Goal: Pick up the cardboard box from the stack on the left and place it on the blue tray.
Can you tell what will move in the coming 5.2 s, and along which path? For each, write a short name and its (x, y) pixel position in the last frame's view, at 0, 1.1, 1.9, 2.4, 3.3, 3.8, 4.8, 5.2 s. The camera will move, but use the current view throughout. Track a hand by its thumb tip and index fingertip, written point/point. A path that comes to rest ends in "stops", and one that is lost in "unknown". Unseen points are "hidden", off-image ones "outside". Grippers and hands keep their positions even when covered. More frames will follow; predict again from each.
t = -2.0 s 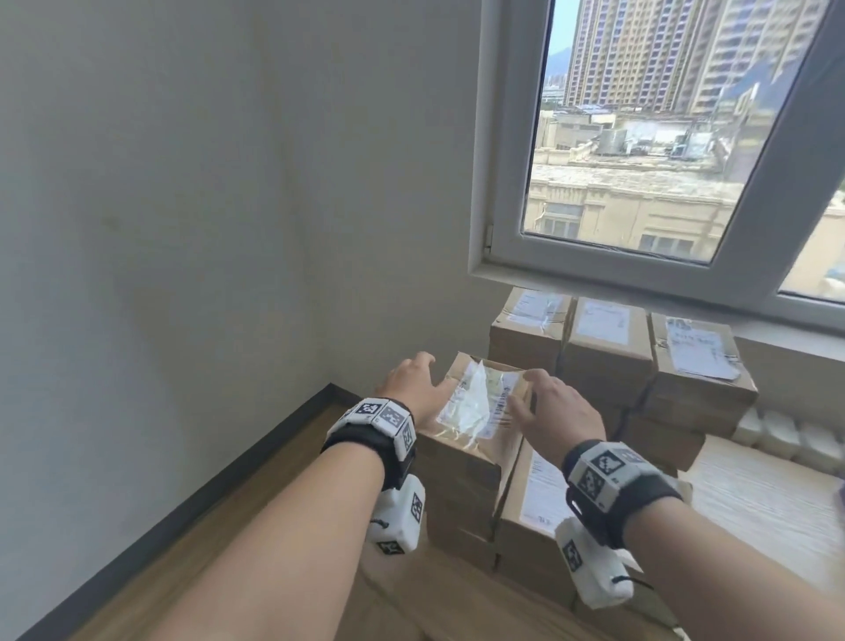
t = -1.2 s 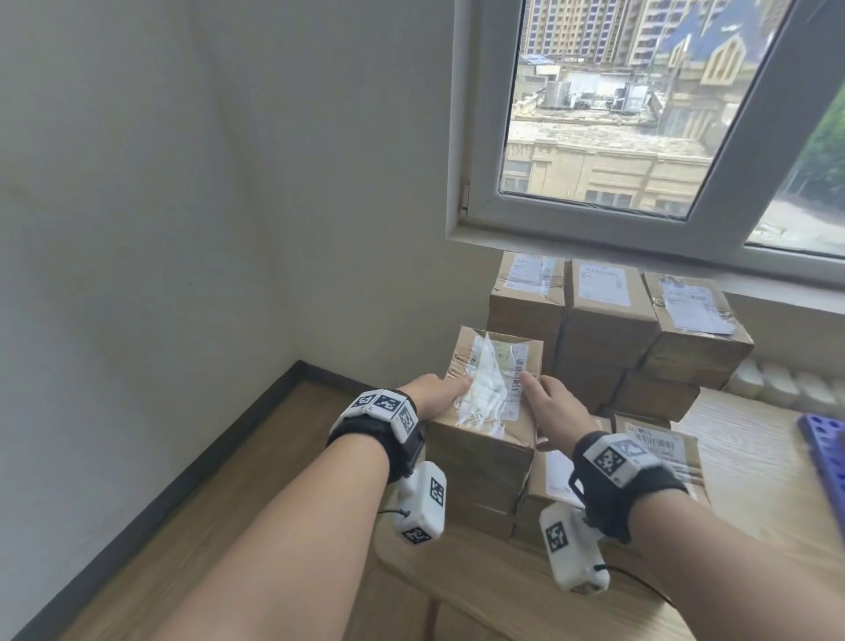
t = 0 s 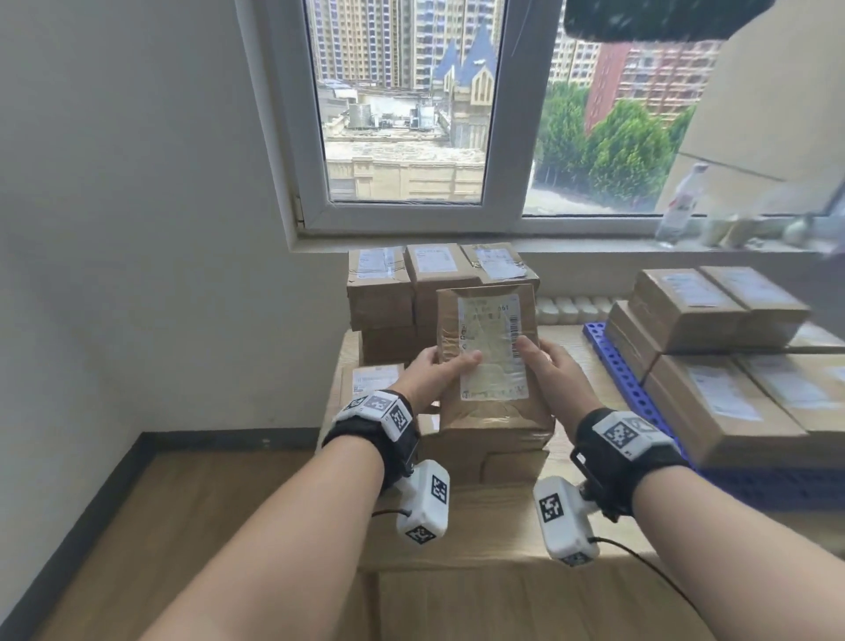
cardboard box with glossy taped label: (492, 359) outside outside outside (806, 302) (803, 303) (827, 289) (827, 289)
left hand: (489, 352)/(465, 356) outside outside (839, 278)/(830, 274) (784, 292)/(760, 276) (786, 293)/(752, 272) (782, 291)/(761, 275) (737, 305)/(711, 283)
right hand: (512, 337)/(521, 341) outside outside outside (820, 284)/(794, 315) (806, 300)/(804, 300) (795, 290)/(784, 281) (759, 304)/(739, 294)

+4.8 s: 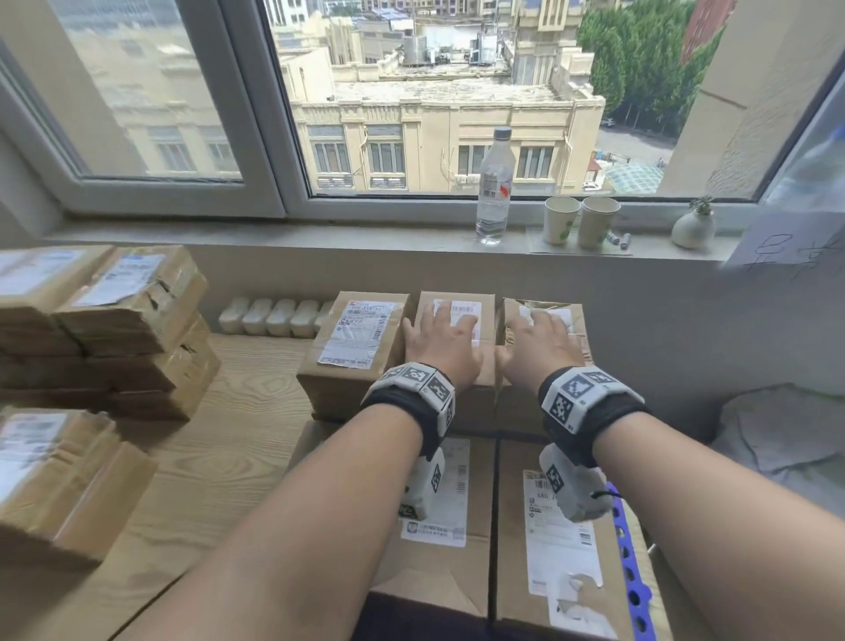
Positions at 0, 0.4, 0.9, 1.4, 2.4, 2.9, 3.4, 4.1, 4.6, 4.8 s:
cardboard box with taped white label: outside outside outside outside outside outside outside outside outside (22, 330)
left hand: (474, 346)/(473, 314) (339, 374)/(338, 333) (23, 457)/(35, 417) outside outside outside outside outside outside outside
right hand: (499, 346)/(511, 326) (371, 376)/(382, 351) (73, 459)/(105, 418) outside outside outside outside outside outside/(16, 292) (22, 337)/(64, 337)

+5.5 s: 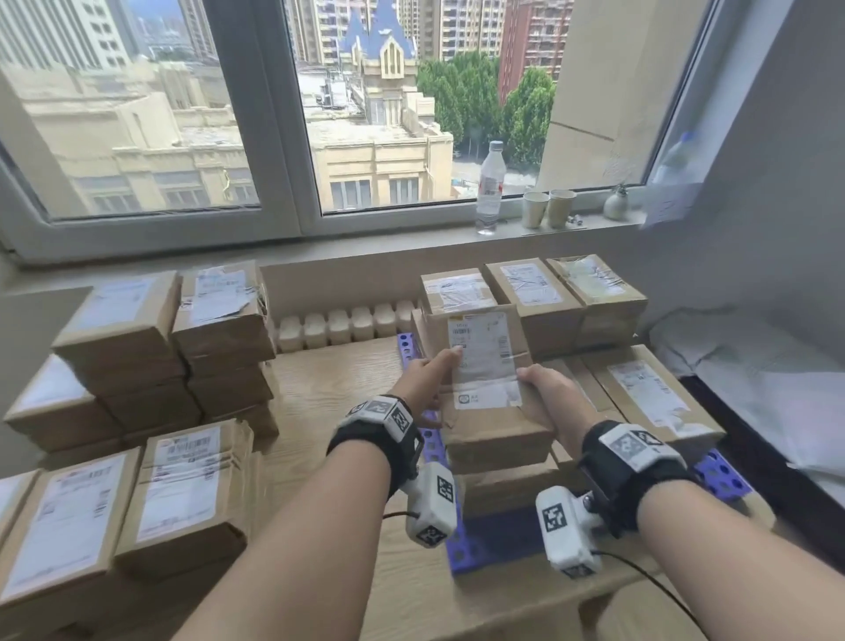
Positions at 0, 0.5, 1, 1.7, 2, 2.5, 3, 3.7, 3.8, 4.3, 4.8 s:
cardboard box with smooth white label: (119, 321) (119, 321) (119, 321) (119, 321) (119, 321) (119, 321) (119, 321) (119, 321) (119, 321) (119, 321) (78, 319)
left hand: (464, 344)/(460, 372) (481, 362)/(461, 388) (477, 368)/(453, 390) (484, 370)/(462, 392) (458, 378)/(429, 367) (362, 393)/(338, 373) (146, 433)/(139, 409) (42, 376)/(36, 357) (50, 356)/(43, 342) (83, 323)/(84, 341) (48, 338)/(66, 351)
right hand: (517, 369)/(509, 383) (503, 367)/(504, 399) (499, 371)/(510, 395) (503, 375)/(523, 359) (502, 372)/(501, 351) (405, 379)/(407, 363) (208, 427)/(227, 412) (115, 352)/(137, 347) (122, 333)/(143, 330) (139, 313)/(158, 305) (102, 339)/(125, 304)

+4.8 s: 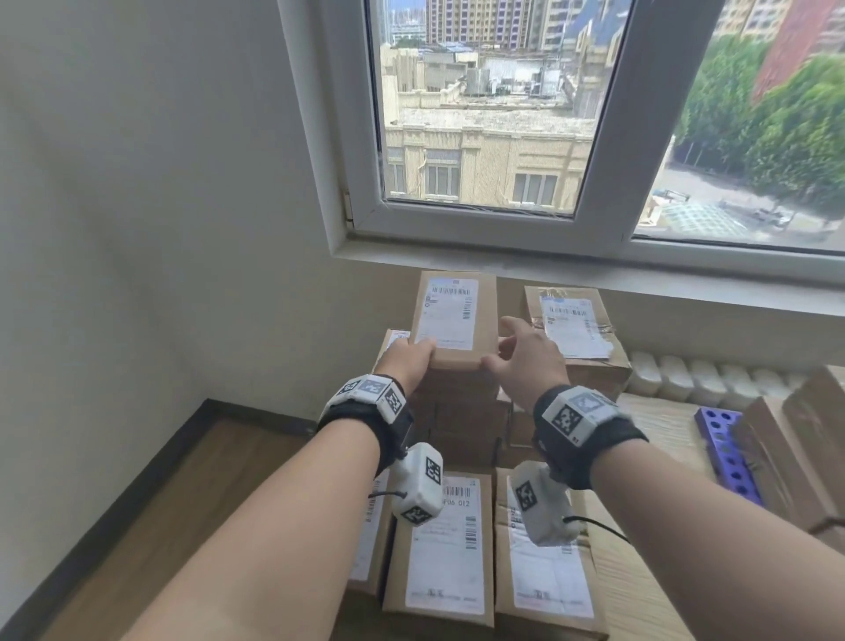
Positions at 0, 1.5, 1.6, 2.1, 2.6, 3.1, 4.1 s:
cardboard box with smooth white label: (453, 321) outside outside outside outside outside outside
left hand: (437, 338)/(425, 344) outside outside outside outside outside outside
right hand: (482, 354)/(498, 319) outside outside outside outside outside outside

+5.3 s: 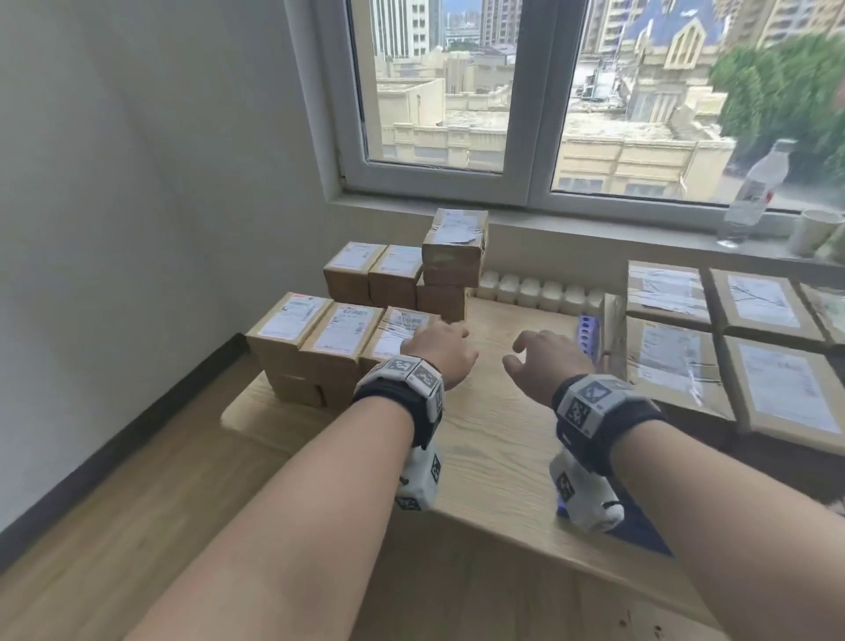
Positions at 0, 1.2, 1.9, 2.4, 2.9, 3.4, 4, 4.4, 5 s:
worn cardboard box with peeling label: (456, 241) (456, 241) (453, 235) (450, 226) (438, 245) (455, 282) (637, 287) outside outside
left hand: (475, 349)/(465, 337) (421, 232)/(413, 229) (434, 233)/(432, 248) (431, 220)/(433, 251) (418, 233)/(418, 253) (440, 266)/(440, 273) (609, 268)/(597, 278) (818, 284)/(801, 291) (833, 360)/(814, 342)
right hand: (507, 351)/(516, 347) (464, 242)/(481, 247) (459, 234)/(478, 260) (463, 236)/(474, 253) (458, 264)/(463, 273) (486, 299)/(483, 313) (687, 299)/(661, 315) outside outside

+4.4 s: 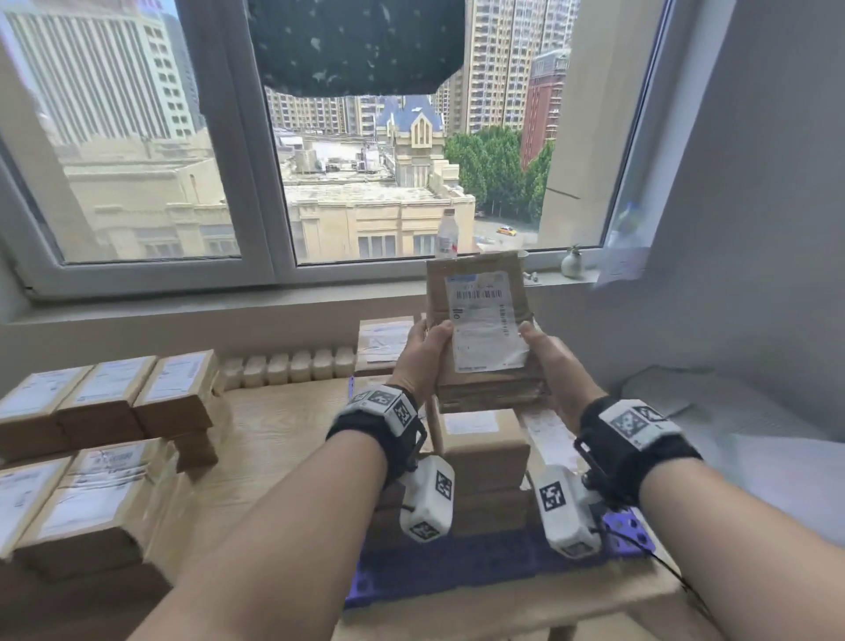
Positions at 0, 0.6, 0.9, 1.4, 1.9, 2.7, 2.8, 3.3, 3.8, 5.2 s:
worn cardboard box with peeling label: (483, 329) (567, 386) (556, 408) (555, 410) (560, 405) (560, 405) (560, 405) hidden hidden hidden
left hand: (446, 326)/(446, 330) (491, 372)/(483, 360) (507, 398)/(482, 373) (517, 392)/(484, 368) (521, 394)/(485, 371) (352, 404)/(343, 384) (314, 413)/(305, 392) (95, 514)/(97, 488) outside outside
right hand: (519, 317)/(504, 343) (575, 368)/(575, 384) (561, 394)/(552, 400) (567, 399)/(563, 411) (570, 398)/(563, 376) (398, 407)/(390, 389) (361, 418)/(354, 400) (139, 528)/(142, 500) outside outside

